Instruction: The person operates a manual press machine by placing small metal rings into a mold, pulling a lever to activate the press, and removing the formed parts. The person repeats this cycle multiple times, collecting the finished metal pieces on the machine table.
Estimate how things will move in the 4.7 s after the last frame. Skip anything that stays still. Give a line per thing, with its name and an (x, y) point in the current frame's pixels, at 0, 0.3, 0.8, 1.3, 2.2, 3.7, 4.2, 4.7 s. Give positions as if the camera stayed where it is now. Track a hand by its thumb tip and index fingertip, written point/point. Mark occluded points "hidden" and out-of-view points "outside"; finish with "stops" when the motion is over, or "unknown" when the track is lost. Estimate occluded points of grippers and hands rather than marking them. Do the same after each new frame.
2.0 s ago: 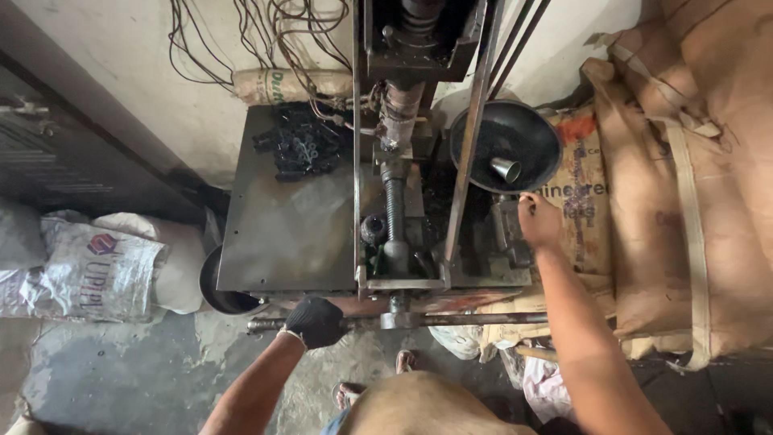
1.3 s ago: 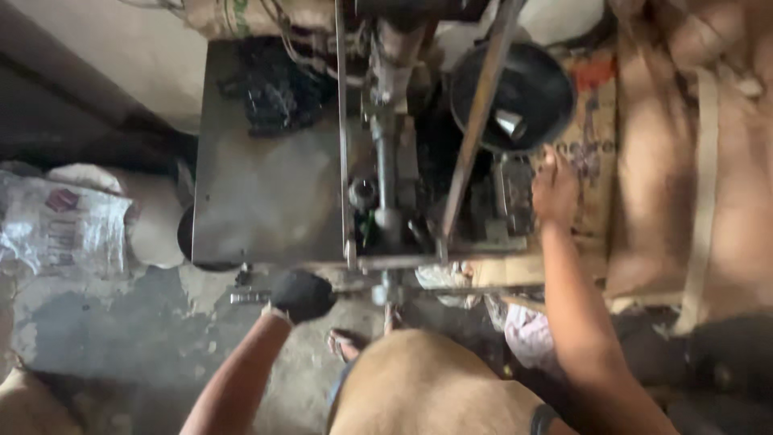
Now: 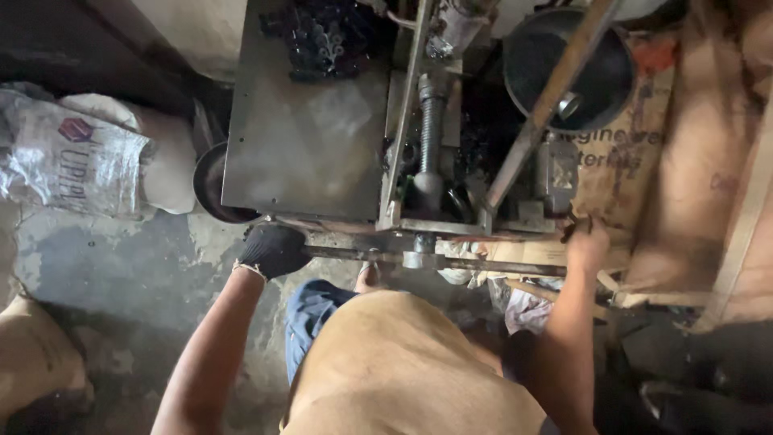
long steel screw handle bar: (422, 260) (425, 266) (442, 265) (391, 245) (430, 264) (411, 258) stops
metal mold block: (437, 63) (437, 63) (437, 63) (437, 63) (437, 63) (312, 140) (293, 164) (306, 167)
metal mold cover plate: hidden hidden hidden hidden hidden (306, 129) (288, 148) (297, 157)
left hand: (307, 255)/(295, 253) (306, 261)/(297, 258) (313, 249)/(305, 250) (305, 220)/(314, 208) (272, 204)/(281, 194) (296, 146)/(274, 106) (292, 172)/(271, 124) (298, 176)/(309, 113)
right hand: (583, 217)/(577, 216) (583, 210)/(579, 211) (618, 264)/(624, 261) (406, 243)/(414, 216) (554, 249)/(538, 239) (396, 190)/(403, 177) (398, 178)/(405, 176) (397, 176)/(403, 175)

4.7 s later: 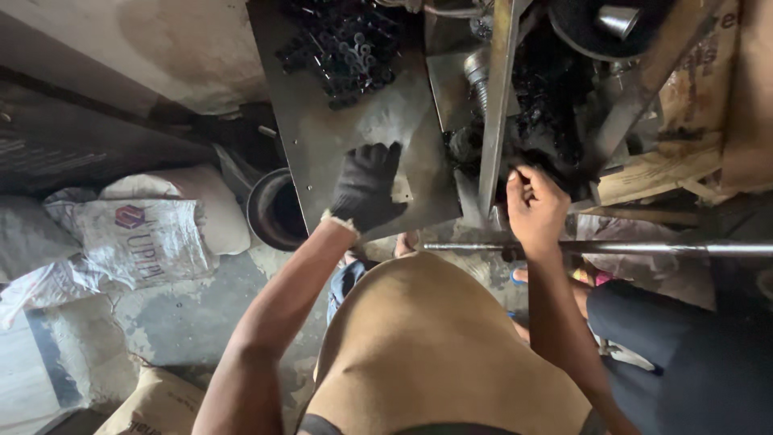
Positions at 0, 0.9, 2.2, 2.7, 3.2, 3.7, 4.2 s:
metal mold block: (389, 184) (336, 194) (328, 203) (333, 193) (330, 190) (351, 191) (411, 87)
metal mold cover plate: (401, 187) (378, 171) hidden (361, 179) (367, 180) (363, 194) (421, 91)
cluster of black molded rings: hidden (379, 171) (257, 196) hidden hidden hidden hidden
left hand: (406, 204)/(400, 139) (354, 219)/(313, 165) (350, 219)/(317, 185) (352, 217)/(305, 172) (348, 222)/(310, 168) (367, 217)/(332, 186) (426, 103)/(394, 87)
right hand: (512, 173)/(516, 169) (399, 168)/(404, 158) (281, 182)/(275, 176) (369, 191)/(347, 154) (381, 207)/(347, 165) (409, 217)/(409, 187) (518, 165)/(523, 156)

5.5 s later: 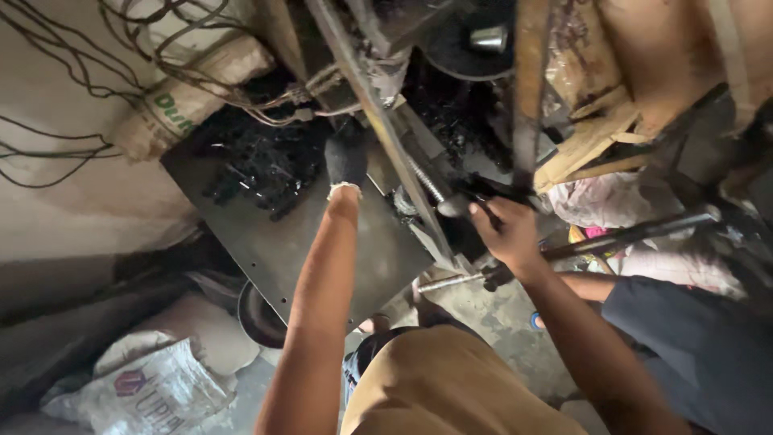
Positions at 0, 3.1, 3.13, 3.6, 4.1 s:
metal mold block: (374, 118) (382, 94) stops
right hand: (473, 207)/(491, 220) (712, 126)/(711, 115) (712, 126)/(712, 115) (726, 122)/(725, 109) (726, 113)/(703, 115)

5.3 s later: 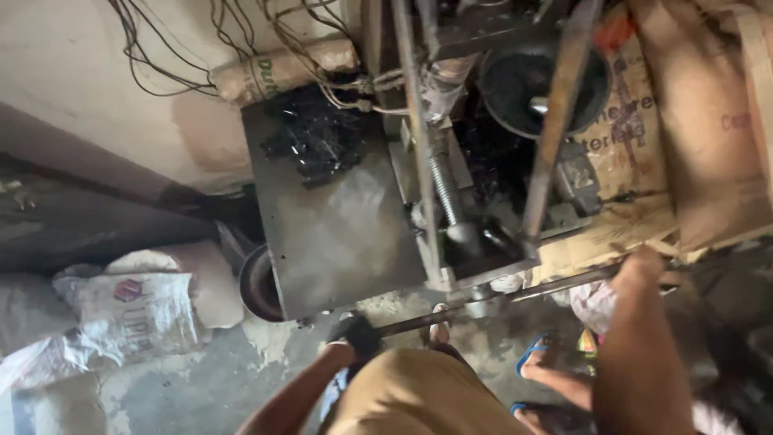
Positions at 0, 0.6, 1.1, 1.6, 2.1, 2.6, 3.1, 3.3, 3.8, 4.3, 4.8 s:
long steel screw handle bar: (486, 304) (484, 298) (467, 299) (470, 303) (477, 304) (480, 306) (481, 304) (485, 306) stops
small red-tipped switch lever: hidden (580, 165) (574, 166) (546, 146) (550, 149) (554, 148) (559, 148) (563, 148) stops
left hand: (373, 335)/(364, 332) (412, 332)/(400, 332) (406, 328)/(395, 330) (417, 336)/(399, 337) (425, 335)/(407, 339) (428, 334)/(412, 337) (425, 331)/(411, 337) (430, 333)/(414, 338) stops
right hand: (639, 234)/(634, 233) (602, 232)/(593, 229) (589, 181)/(594, 165) (564, 149)/(561, 142) (559, 149)/(558, 145) (564, 148)/(562, 145) (568, 148)/(566, 144) (570, 147)/(568, 142) (571, 147)/(567, 142) (574, 146)/(571, 141) (579, 150)/(573, 144)

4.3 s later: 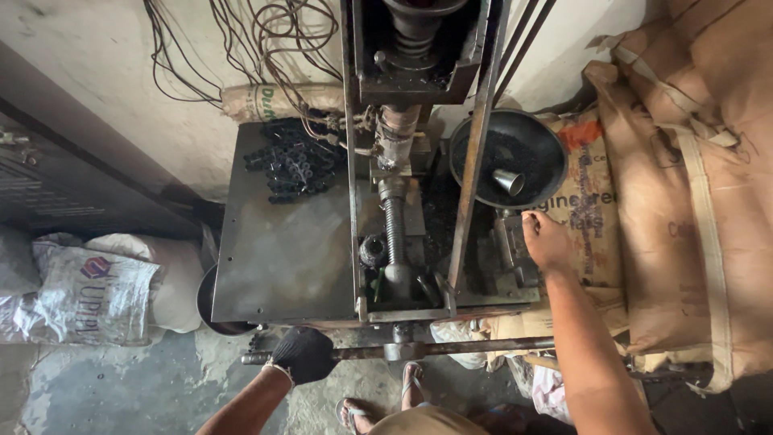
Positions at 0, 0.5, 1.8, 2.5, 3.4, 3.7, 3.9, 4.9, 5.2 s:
long steel screw handle bar: (402, 350) (406, 349) (414, 333) (419, 337) (434, 355) (433, 355) (426, 352) (427, 350) (396, 351)
small red-tipped switch lever: (534, 224) (534, 225) (559, 263) (561, 278) hidden hidden hidden hidden hidden
left hand: (334, 360)/(320, 361) (336, 360)/(322, 362) (333, 353)/(326, 350) (310, 359)/(295, 354) (308, 364)/(301, 363) (312, 359)/(304, 361) (326, 350)/(322, 344) (273, 316)/(282, 307) (274, 317)/(283, 308)
right hand: (525, 216)/(526, 212) (527, 220)/(526, 215) (548, 260)/(553, 262) (569, 272)/(572, 268) (613, 317)/(589, 330) (651, 321)/(622, 322) (664, 330)/(634, 342) (551, 326)/(538, 322) (543, 337)/(548, 337)

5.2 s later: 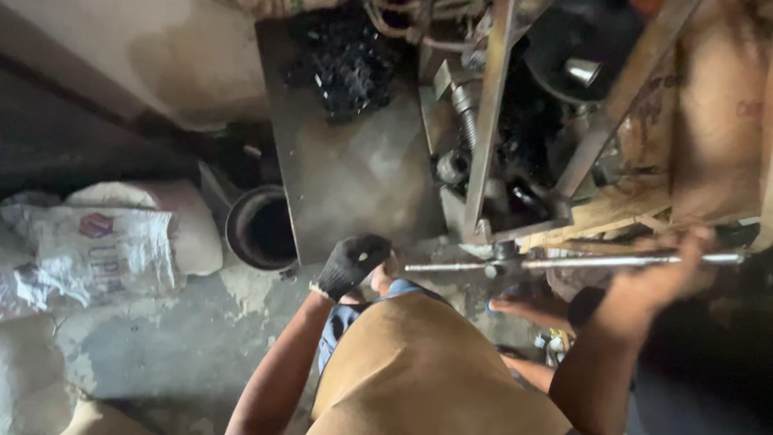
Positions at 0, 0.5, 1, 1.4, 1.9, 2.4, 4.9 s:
long steel screw handle bar: (513, 263) (529, 263) stops
metal mold block: (449, 75) (449, 75) (437, 98) (396, 149) (359, 201) (365, 203) (365, 203)
metal mold cover plate: hidden hidden hidden (396, 157) (370, 196) (376, 198) (376, 198)
left hand: (385, 254)/(387, 244) (456, 119)/(440, 91) (451, 83)/(425, 64) (397, 156)/(375, 123) (365, 226)/(343, 192) (339, 244)/(326, 219) (379, 243)/(344, 197)
right hand: (698, 232)/(695, 231) (544, 51)/(537, 53) (494, 85)/(490, 85) (521, 181)/(520, 185) (448, 201)/(444, 193) (450, 79)/(449, 78) (615, 63)/(620, 62)

